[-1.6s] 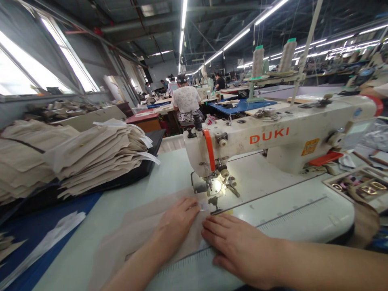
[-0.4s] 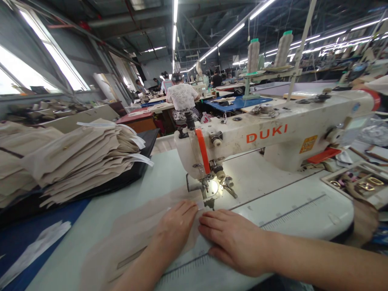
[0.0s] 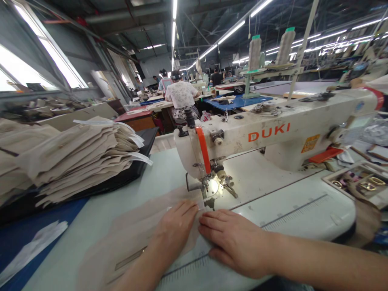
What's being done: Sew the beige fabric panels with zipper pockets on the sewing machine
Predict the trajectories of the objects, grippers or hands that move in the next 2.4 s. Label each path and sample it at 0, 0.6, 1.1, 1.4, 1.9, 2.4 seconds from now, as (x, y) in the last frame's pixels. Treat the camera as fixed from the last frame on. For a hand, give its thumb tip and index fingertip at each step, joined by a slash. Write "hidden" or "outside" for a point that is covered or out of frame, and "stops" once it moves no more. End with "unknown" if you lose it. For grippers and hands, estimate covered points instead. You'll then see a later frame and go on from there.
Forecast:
beige fabric panel with zipper pocket: (143, 245) (143, 243) (142, 243) (148, 241) (157, 223) (158, 219)
left hand: (188, 212)/(199, 211) (189, 213)/(201, 211) (191, 218)/(202, 208) (197, 217)/(206, 206) (202, 202)/(208, 195) (202, 200)/(209, 193)
right hand: (207, 258)/(197, 232) (206, 216)/(205, 214) (205, 214)/(206, 212) (209, 210)/(209, 211) (211, 199)/(213, 200) (210, 196)/(213, 198)

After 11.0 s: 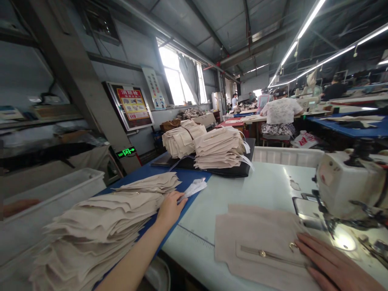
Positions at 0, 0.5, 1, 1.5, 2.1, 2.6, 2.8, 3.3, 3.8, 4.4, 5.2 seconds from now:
beige fabric panel with zipper pocket: (268, 247) (268, 247) (268, 247) (268, 247) (268, 247) (268, 247) (268, 247) (268, 247) (270, 245) (264, 232) (266, 227)
small white label: hidden hidden (186, 198) (184, 196) (183, 196) (178, 189) (176, 188) (206, 203) (244, 221) (268, 223) (297, 225)
left hand: (185, 198)/(186, 198) (182, 199)/(185, 202) (183, 199)/(186, 200) (181, 195)/(183, 198) (180, 195)/(181, 198) (178, 190)/(176, 194) (175, 188)/(175, 191) (251, 228)/(256, 234) (264, 233)/(268, 242) (262, 222)/(265, 225) (305, 234)/(317, 245)
right hand: (308, 271)/(294, 246) (311, 273)/(296, 247) (311, 274)/(294, 246) (311, 274)/(294, 247) (309, 270)/(295, 246) (307, 270)/(294, 246) (307, 269)/(294, 246) (310, 279)/(296, 254) (329, 287)/(312, 259) (351, 288)/(334, 275) (346, 285)/(331, 274)

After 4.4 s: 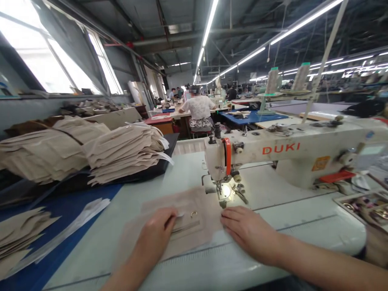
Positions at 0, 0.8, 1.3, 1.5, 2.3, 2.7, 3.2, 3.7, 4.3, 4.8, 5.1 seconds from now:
beige fabric panel with zipper pocket: (170, 228) (172, 222) (172, 222) (172, 222) (174, 223) (175, 223) (174, 221) (174, 222) (173, 223) (176, 216) (180, 211)
small white label: (179, 215) (200, 204) (200, 206) (201, 207) (202, 206) (202, 205) (202, 203) (201, 204) (199, 205) (201, 200) (203, 195)
left hand: (173, 217)/(177, 219) (205, 208)/(213, 211) (207, 209)/(214, 211) (207, 208)/(217, 209) (213, 206)/(219, 211) (214, 206)/(220, 210) (213, 205)/(219, 210) (210, 208)/(219, 209) (211, 208)/(219, 208) (215, 209)/(219, 200) (216, 204)/(221, 197)
right hand: (225, 229)/(220, 226) (222, 229)/(217, 228) (223, 231)/(218, 230) (222, 231)/(217, 230) (223, 229)/(219, 230) (223, 230)/(219, 230) (223, 230)/(218, 230) (223, 231)/(217, 230) (222, 210)/(221, 211) (222, 204)/(223, 205) (224, 200)/(224, 202)

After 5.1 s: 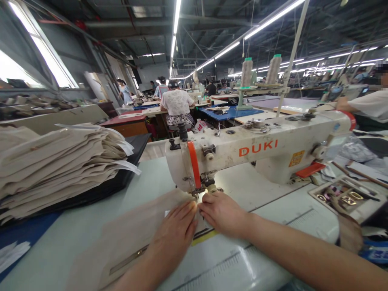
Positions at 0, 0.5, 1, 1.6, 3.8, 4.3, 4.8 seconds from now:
beige fabric panel with zipper pocket: (142, 243) (144, 237) (142, 239) (145, 231) hidden hidden hidden
small white label: (176, 212) (176, 209) (176, 210) (175, 203) hidden hidden hidden
left hand: (193, 220)/(199, 208) (193, 219)/(199, 207) (194, 219)/(199, 207) (191, 212)/(197, 203) outside unknown

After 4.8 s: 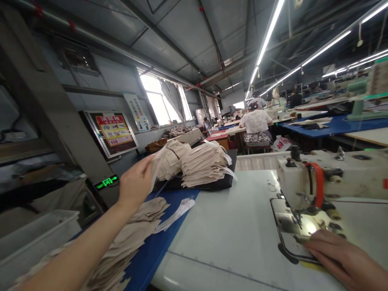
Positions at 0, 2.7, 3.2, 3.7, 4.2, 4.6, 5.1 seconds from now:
beige fabric panel with zipper pocket: (145, 184) (254, 254) (240, 245) (238, 243) (239, 238) (239, 235) (242, 235)
small white label: hidden (167, 204) (228, 200) (285, 237) (289, 240) (292, 239) hidden
left hand: (150, 165)/(154, 157) (164, 206)/(165, 208) (225, 204)/(225, 209) (278, 235)/(282, 242) (270, 234)/(283, 239) (278, 231)/(289, 238) (283, 233)/(293, 240)

